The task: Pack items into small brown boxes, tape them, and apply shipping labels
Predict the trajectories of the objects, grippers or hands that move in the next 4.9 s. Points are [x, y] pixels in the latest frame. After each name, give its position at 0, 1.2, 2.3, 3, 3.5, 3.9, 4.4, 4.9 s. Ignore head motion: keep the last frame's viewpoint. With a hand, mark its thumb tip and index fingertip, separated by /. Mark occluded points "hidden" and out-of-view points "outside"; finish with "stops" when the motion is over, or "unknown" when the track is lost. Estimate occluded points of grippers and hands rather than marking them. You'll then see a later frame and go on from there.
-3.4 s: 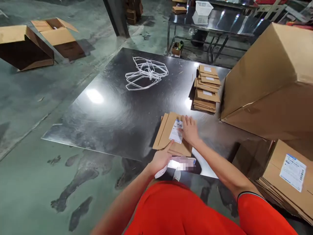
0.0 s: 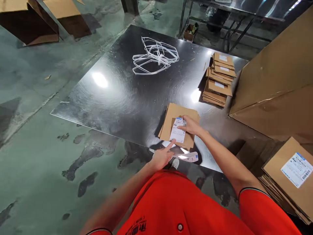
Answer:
strip of shipping labels: hidden [179, 147] [183, 159] [179, 158] [177, 157] [176, 156] [179, 149] [194, 161]
flat brown box: [180, 125] [187, 125] [297, 175] [297, 175] [297, 175] [297, 175] [297, 175] hidden
flat brown box: hidden hidden [181, 126] [181, 126] [181, 126] [181, 126] [187, 126] outside
white shipping label: [178, 130] [184, 127] [299, 175] [299, 175] [299, 175] [299, 175] [299, 175] hidden
white shipping label: hidden [186, 140] [186, 155] [196, 127] [179, 135] [182, 128] [185, 130] outside
white shipping label: hidden hidden hidden hidden hidden hidden [180, 147] [193, 158]
right hand: [178, 127]/[180, 122] [199, 143]/[201, 135] [186, 156]/[189, 163] [198, 124]/[200, 122] [181, 132]/[183, 124] [172, 135]/[170, 125] [191, 141]/[194, 140] outside

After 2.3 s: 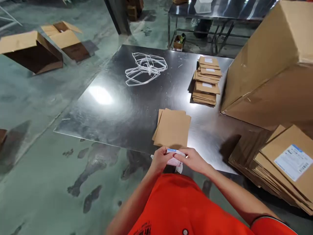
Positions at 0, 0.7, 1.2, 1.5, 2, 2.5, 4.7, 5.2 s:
strip of shipping labels: [173, 159] [172, 159] [172, 159] [171, 158] [173, 150] [186, 161] [177, 152] [171, 148]
flat brown box: [173, 129] [173, 129] [173, 129] [173, 129] [176, 127] [311, 164] [306, 171] [306, 171]
flat brown box: hidden hidden hidden hidden hidden [173, 127] [173, 127] [192, 123]
white shipping label: [175, 154] [184, 126] [172, 137] [174, 130] [176, 132] [305, 170] [303, 173] [303, 173]
white shipping label: hidden hidden hidden hidden [174, 148] [186, 158] [172, 132] [193, 131]
right hand: [175, 156]/[179, 162] [186, 123]/[189, 122] [174, 134]/[176, 125] [165, 138]/[162, 128] [182, 141]/[186, 140] [312, 176]/outside [182, 126]/[183, 119] [216, 136]/[216, 136]

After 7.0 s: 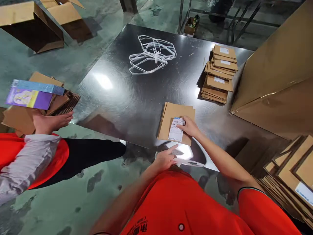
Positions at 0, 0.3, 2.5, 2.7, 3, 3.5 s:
strip of shipping labels: [180, 161] [179, 153] [191, 171] [184, 165] [177, 159] [178, 151]
white shipping label: [177, 129] [176, 128] outside outside outside hidden
white shipping label: hidden hidden [192, 166] [185, 162] [192, 123] [176, 127]
left hand: [175, 160]/[175, 163] [170, 151]/[170, 154] [192, 172]/[191, 152] [183, 155]/[178, 160] [177, 167]/[178, 167] [171, 151]/[171, 153]
right hand: [177, 125]/[179, 121] [179, 124]/[184, 114] [196, 159]/[199, 164] [186, 160]/[188, 164] [193, 120]/[195, 118] [177, 125]/[178, 118]

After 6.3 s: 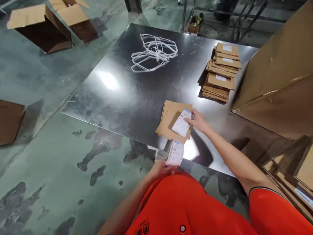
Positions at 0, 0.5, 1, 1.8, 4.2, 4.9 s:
strip of shipping labels: hidden hidden hidden [174, 147] [175, 162] [183, 155]
white shipping label: hidden [175, 131] [176, 131] outside stops
white shipping label: hidden hidden hidden hidden [175, 170] [175, 123]

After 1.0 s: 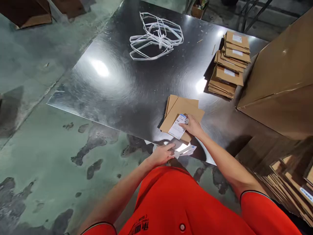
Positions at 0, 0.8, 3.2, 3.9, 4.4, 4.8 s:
strip of shipping labels: hidden [178, 144] [182, 161] [189, 153] [182, 149] [179, 145]
white shipping label: [179, 127] outside stops
white shipping label: hidden hidden [193, 176] [185, 120] [186, 115] [186, 115]
right hand: [181, 124]/[184, 118] [184, 119]/[186, 110] [192, 146]/[195, 142] [184, 119]/[186, 112] [176, 120]/[176, 110] [195, 122]/[199, 119]

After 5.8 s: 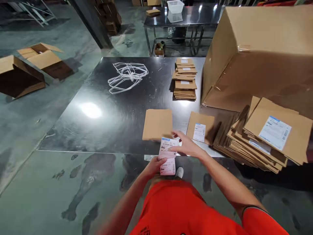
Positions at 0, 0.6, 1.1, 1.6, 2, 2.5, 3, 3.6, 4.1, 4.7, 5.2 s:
strip of shipping labels: [167, 157] [159, 153] [166, 154] [162, 145] [164, 147] [159, 148] [157, 155] [154, 157] [162, 152] [160, 146] [162, 146]
flat brown box: [158, 124] [158, 124] [158, 124] [158, 124] [158, 124] [159, 126] [198, 129] stops
white shipping label: [168, 148] [159, 149] [162, 117] [160, 124] [159, 119] [158, 125] [197, 128] stops
white shipping label: hidden hidden hidden hidden hidden hidden [158, 144] [156, 153] [160, 123] stops
left hand: [168, 161]/[170, 162] [159, 156]/[158, 156] [157, 154]/[162, 155] [159, 143]/[160, 146] [157, 145]/[158, 147] [155, 145]/[160, 144] [159, 155]/[162, 157] [157, 144]/[155, 149] [158, 157]/[158, 159] [156, 144]/[156, 147] [155, 144]/[156, 147]
right hand: [175, 145]/[174, 135] [163, 135]/[166, 139] [161, 117]/[164, 115] [160, 122]/[161, 116] [153, 128]/[149, 122] [168, 129]/[171, 131] [198, 129]/[205, 121] [158, 145]/[160, 149] [160, 120]/[162, 117] [158, 121]/[161, 111] [166, 116]/[170, 112]

